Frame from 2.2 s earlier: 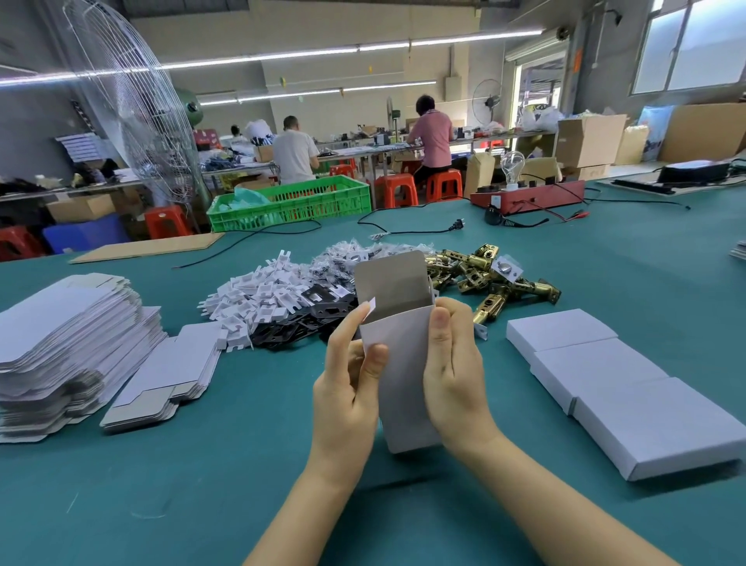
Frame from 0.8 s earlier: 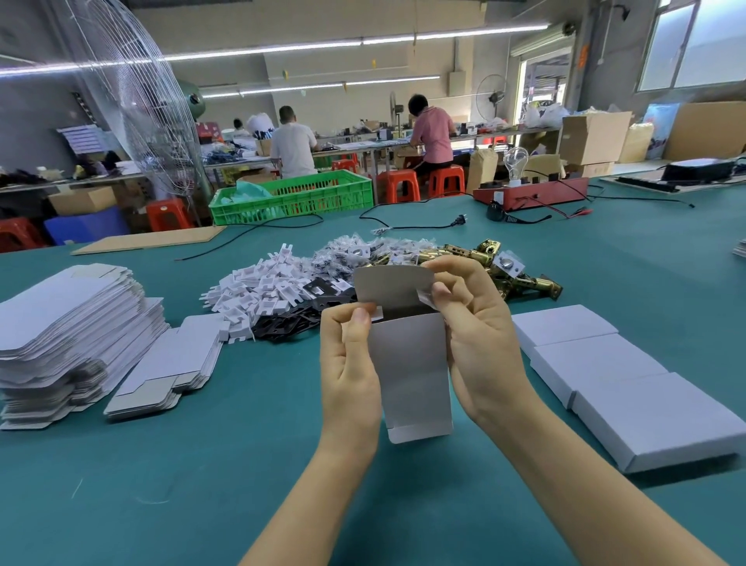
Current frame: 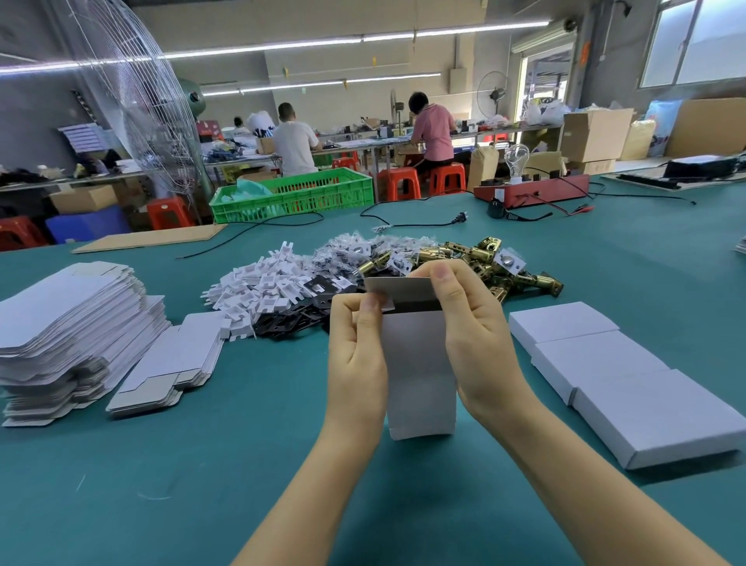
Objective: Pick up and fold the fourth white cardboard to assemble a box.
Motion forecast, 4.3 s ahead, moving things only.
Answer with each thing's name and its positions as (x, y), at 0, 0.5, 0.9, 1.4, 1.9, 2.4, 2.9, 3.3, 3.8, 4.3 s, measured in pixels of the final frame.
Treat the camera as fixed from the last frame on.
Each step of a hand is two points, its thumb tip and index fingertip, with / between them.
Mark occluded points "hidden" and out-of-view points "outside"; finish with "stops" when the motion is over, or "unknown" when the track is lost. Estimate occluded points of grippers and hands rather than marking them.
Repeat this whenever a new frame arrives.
white cardboard box: (416, 364) (424, 363) (424, 364) (418, 366) (416, 371) (416, 371) (410, 328) (396, 312) (387, 339) (374, 350)
left hand: (373, 291)/(394, 307) (386, 268)/(385, 296) (399, 285)/(410, 271) (401, 290)/(410, 285) (395, 287)/(410, 295) (395, 307)/(411, 307) (407, 291)/(412, 272) (434, 353)/(444, 322) (384, 337)/(378, 321) (397, 356)/(376, 328)
right hand: (434, 267)/(405, 286) (436, 273)/(417, 289) (443, 275)/(432, 277) (436, 285)/(426, 289) (431, 294)/(418, 293) (434, 302)/(421, 300) (440, 279)/(426, 316) (419, 315)/(405, 310) (397, 337)/(399, 329) (389, 351)/(384, 336)

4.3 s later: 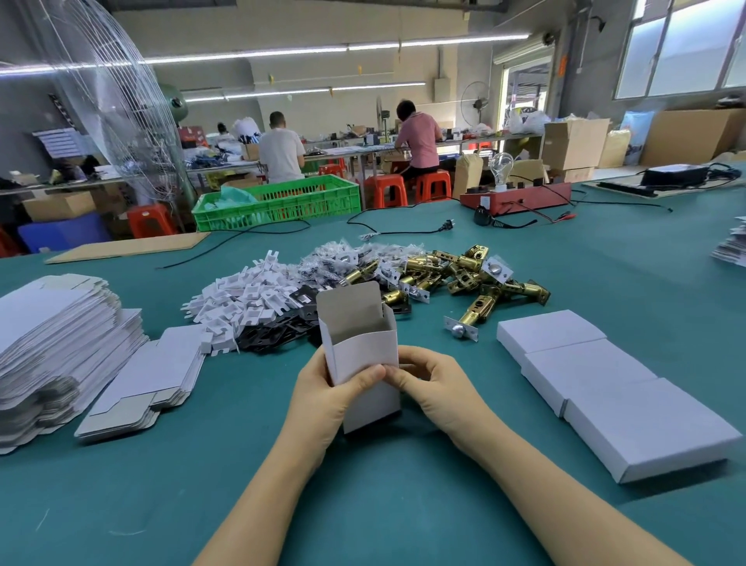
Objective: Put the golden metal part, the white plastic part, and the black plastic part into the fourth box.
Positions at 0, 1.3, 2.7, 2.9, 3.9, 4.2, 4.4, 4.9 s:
golden metal latch: (476, 312) (473, 318) (357, 299) (358, 301) hidden hidden hidden hidden
right hand: (378, 365)/(372, 350) (466, 311)/(481, 301) (356, 251)/(384, 243) (354, 257)/(381, 244) (371, 310)/(387, 304) (373, 302)/(379, 303) (377, 285)/(379, 293) (412, 304)/(410, 306)

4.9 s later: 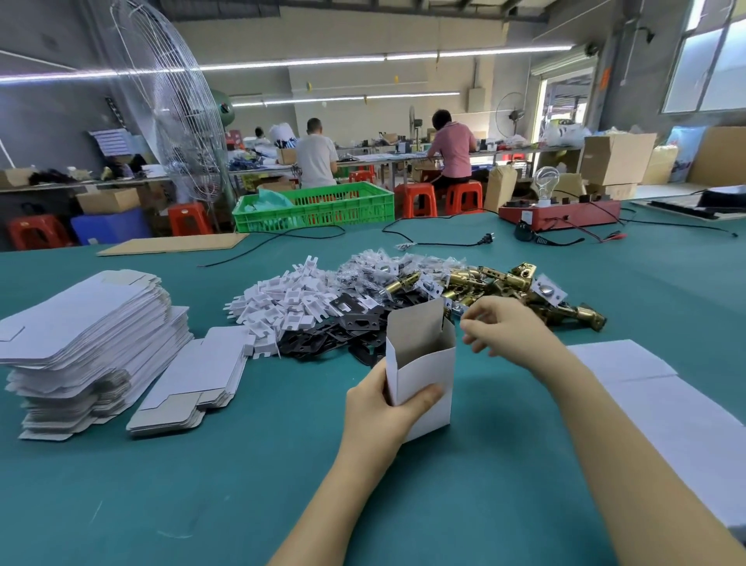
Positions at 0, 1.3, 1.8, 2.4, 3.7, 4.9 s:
white cardboard box: (422, 377) hidden hidden (403, 365) (423, 377) (417, 367)
white plastic part: hidden hidden hidden (393, 238) (423, 340) hidden

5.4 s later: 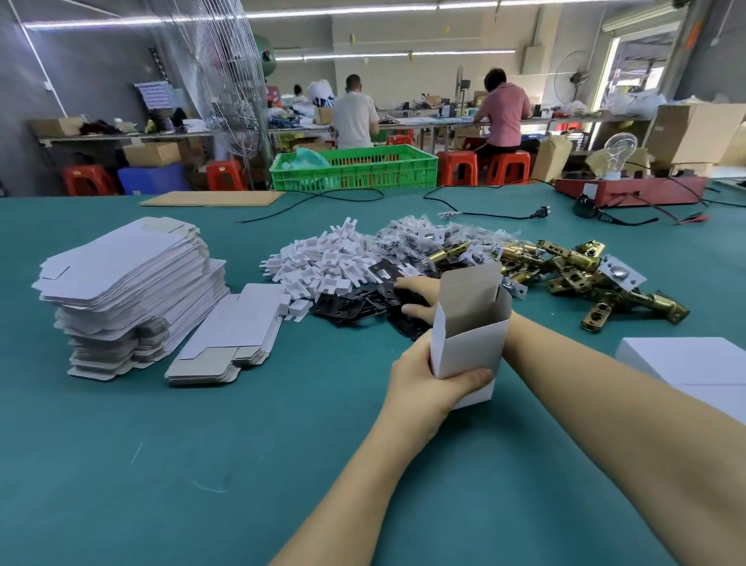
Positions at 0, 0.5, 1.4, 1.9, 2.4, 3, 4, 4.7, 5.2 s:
white cardboard box: (471, 342) (468, 342) (463, 346) (463, 346) (464, 345) (484, 352) (475, 348) (433, 329) (428, 328)
black plastic plate: hidden hidden (567, 266) (570, 269) (505, 291) (513, 312) hidden hidden hidden
left hand: (490, 375)/(481, 335) (487, 373)/(476, 334) (488, 376)/(472, 337) (487, 376)/(472, 339) (488, 373)/(481, 339) (500, 385)/(496, 343) (496, 382)/(485, 348) (459, 348)/(443, 328) (453, 340)/(438, 325)

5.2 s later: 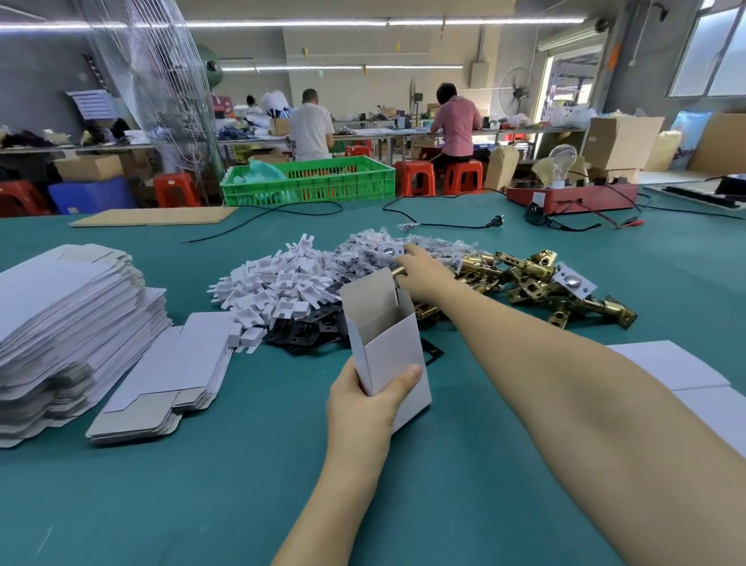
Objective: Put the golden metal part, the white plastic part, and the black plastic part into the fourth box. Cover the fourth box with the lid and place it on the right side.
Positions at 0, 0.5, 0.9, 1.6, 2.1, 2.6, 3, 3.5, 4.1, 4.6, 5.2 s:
white cardboard box: (389, 356) (388, 352) (394, 359) (442, 378) (433, 379) (430, 380) (421, 377) (428, 378) (438, 383) (438, 383) (446, 390)
small clear bag of screws: hidden (394, 252) (496, 247) (455, 342) (429, 341) (426, 347) (406, 349) (420, 336) (427, 340) (434, 338) hidden
left hand: (416, 367)/(400, 351) (417, 367)/(400, 349) (420, 369)/(402, 355) (460, 405)/(452, 363) (458, 399)/(446, 360) (457, 397)/(446, 359) (448, 396)/(436, 364) (458, 394)/(438, 357) (398, 338)/(446, 333) (411, 343)/(443, 351) (412, 340)/(425, 310)
right hand: (404, 273)/(398, 261) (394, 264)/(391, 248) (505, 254)/(512, 238) (468, 317)/(464, 322) (443, 307)/(445, 301) (440, 331)/(424, 322) (441, 350)/(415, 364) (498, 276)/(488, 298) (468, 331)/(424, 338) (468, 323)/(422, 335) (465, 341)/(440, 319)

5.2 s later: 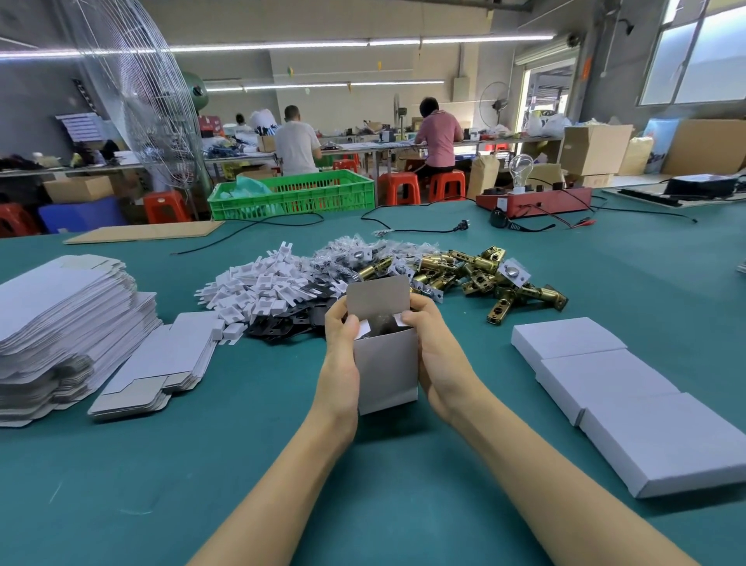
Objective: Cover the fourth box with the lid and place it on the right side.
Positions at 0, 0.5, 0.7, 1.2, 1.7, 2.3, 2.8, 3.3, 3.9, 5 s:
white cardboard box: (385, 356) (385, 358) (387, 360) (387, 361) (384, 360) (382, 364) (381, 365) (381, 361) (389, 360) (564, 309)
left hand: (355, 316)/(366, 292) (360, 309)/(383, 310) (348, 308)/(379, 309) (365, 326)/(377, 315) (354, 317)/(367, 304) (357, 322)/(374, 314) (358, 327)/(373, 320) (370, 339)/(373, 322) (375, 342)/(378, 334) (375, 339)/(386, 366)
right hand: (400, 316)/(381, 301) (401, 306)/(395, 297) (406, 312)/(396, 309) (406, 322)/(390, 318) (403, 321)/(399, 307) (403, 320)/(393, 313) (405, 322)/(396, 313) (380, 344)/(393, 323) (392, 337)/(416, 328) (541, 314)/(581, 288)

